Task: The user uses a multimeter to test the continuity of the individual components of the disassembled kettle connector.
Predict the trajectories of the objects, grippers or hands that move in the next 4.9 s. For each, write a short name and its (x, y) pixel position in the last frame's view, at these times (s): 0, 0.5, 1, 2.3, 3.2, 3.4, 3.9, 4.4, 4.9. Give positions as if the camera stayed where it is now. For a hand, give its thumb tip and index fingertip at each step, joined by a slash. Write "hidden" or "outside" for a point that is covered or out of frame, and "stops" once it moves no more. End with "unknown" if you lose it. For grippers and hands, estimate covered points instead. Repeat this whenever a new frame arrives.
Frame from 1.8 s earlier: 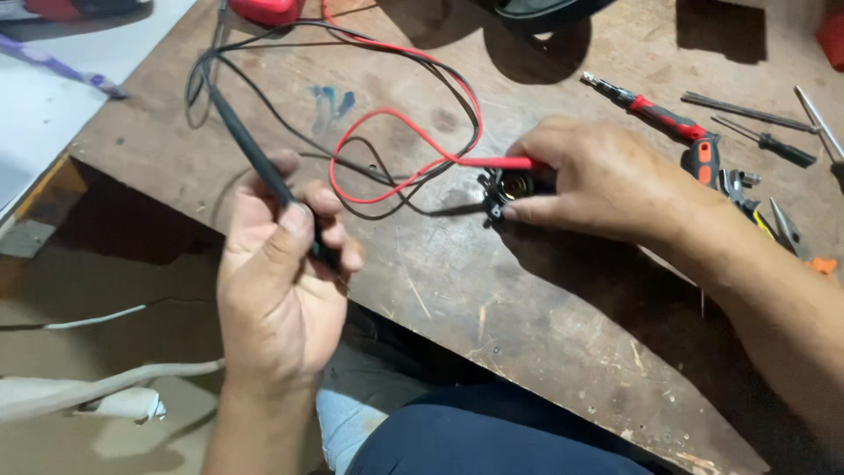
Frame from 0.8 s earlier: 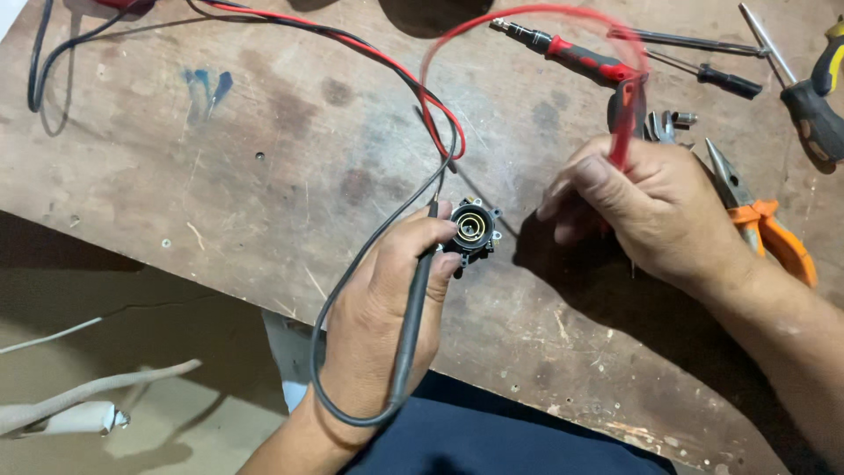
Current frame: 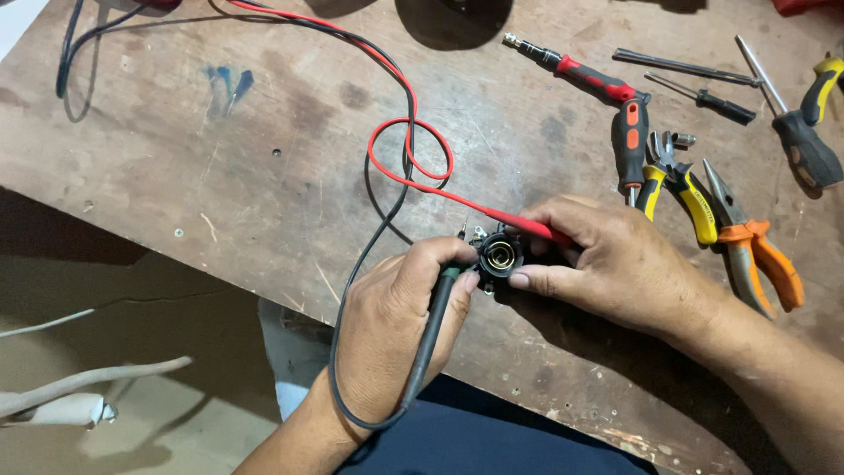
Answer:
black multimeter probe: (433, 323) (411, 321) (405, 312) (404, 306) (396, 255) (394, 254) (398, 255) (415, 298) (418, 304)
red multimeter probe: (543, 232) (643, 238) (608, 255) (599, 270) (596, 269) (593, 268) (593, 268) (595, 262) (599, 254)
left hand: (471, 286)/(465, 259) (467, 295)/(458, 250) (463, 298)/(462, 262) (463, 289)/(465, 255) (455, 255)/(457, 237) (453, 252)/(457, 241) (451, 254)/(455, 244) (475, 297)/(480, 265) (477, 294)/(480, 265)
right hand: (514, 287)/(524, 255) (656, 183)/(594, 275) (568, 283)/(585, 254) (556, 287)/(557, 276) (549, 287)/(554, 275) (546, 286)/(553, 274) (540, 287)/(546, 271) (540, 278)/(537, 263) (546, 272)/(547, 253)

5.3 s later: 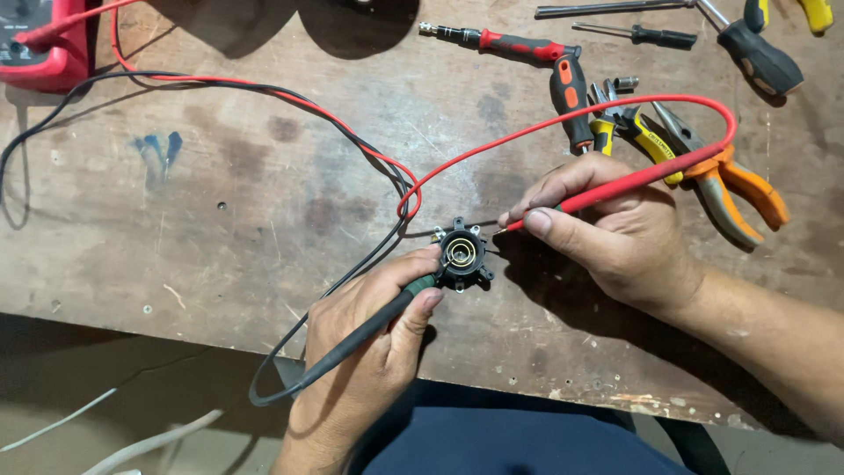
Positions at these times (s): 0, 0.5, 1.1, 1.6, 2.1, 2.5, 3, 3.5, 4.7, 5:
black multimeter probe: (380, 321) (380, 317) (380, 318) (329, 236) (337, 174) stops
red multimeter probe: (587, 199) (585, 199) (575, 200) (561, 155) (498, 155) (493, 161) stops
black round kettle connector: (460, 253) (460, 254) (460, 252) (464, 257) (465, 256) (473, 246) (493, 223) (477, 224) stops
left hand: (434, 299)/(435, 268) (433, 299)/(434, 268) (436, 297)/(437, 265) (388, 228)/(406, 254) (484, 306)/(455, 232) (484, 273)/(455, 239) (466, 269)/(464, 211) (453, 254)/(449, 223) (461, 257)/(452, 224) (465, 262)/(456, 227)
right hand: (531, 225)/(535, 214) (528, 227)/(530, 214) (524, 228)/(525, 216) (551, 171)/(540, 167) (512, 199)/(507, 151) (498, 287)/(473, 225) (525, 238)/(500, 205) (520, 236)/(484, 202) (506, 237)/(474, 196) (508, 237)/(475, 193)

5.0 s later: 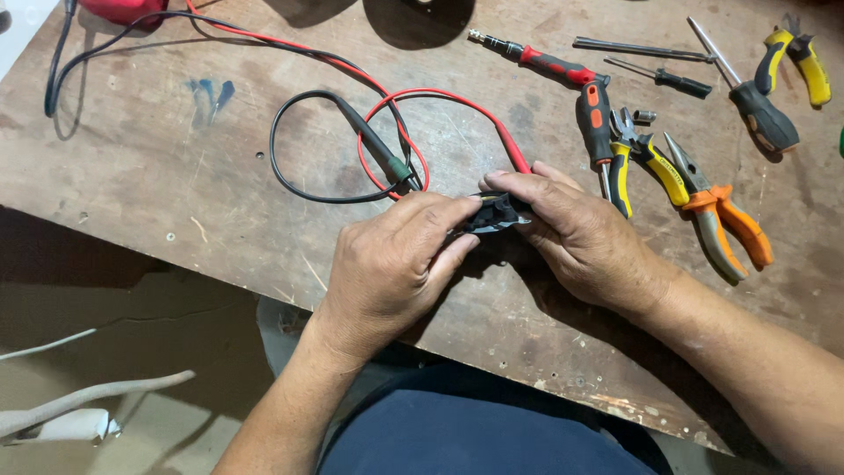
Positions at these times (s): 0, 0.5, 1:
right hand: (516, 233)/(493, 187) (520, 226)/(497, 184) (530, 224)/(511, 180)

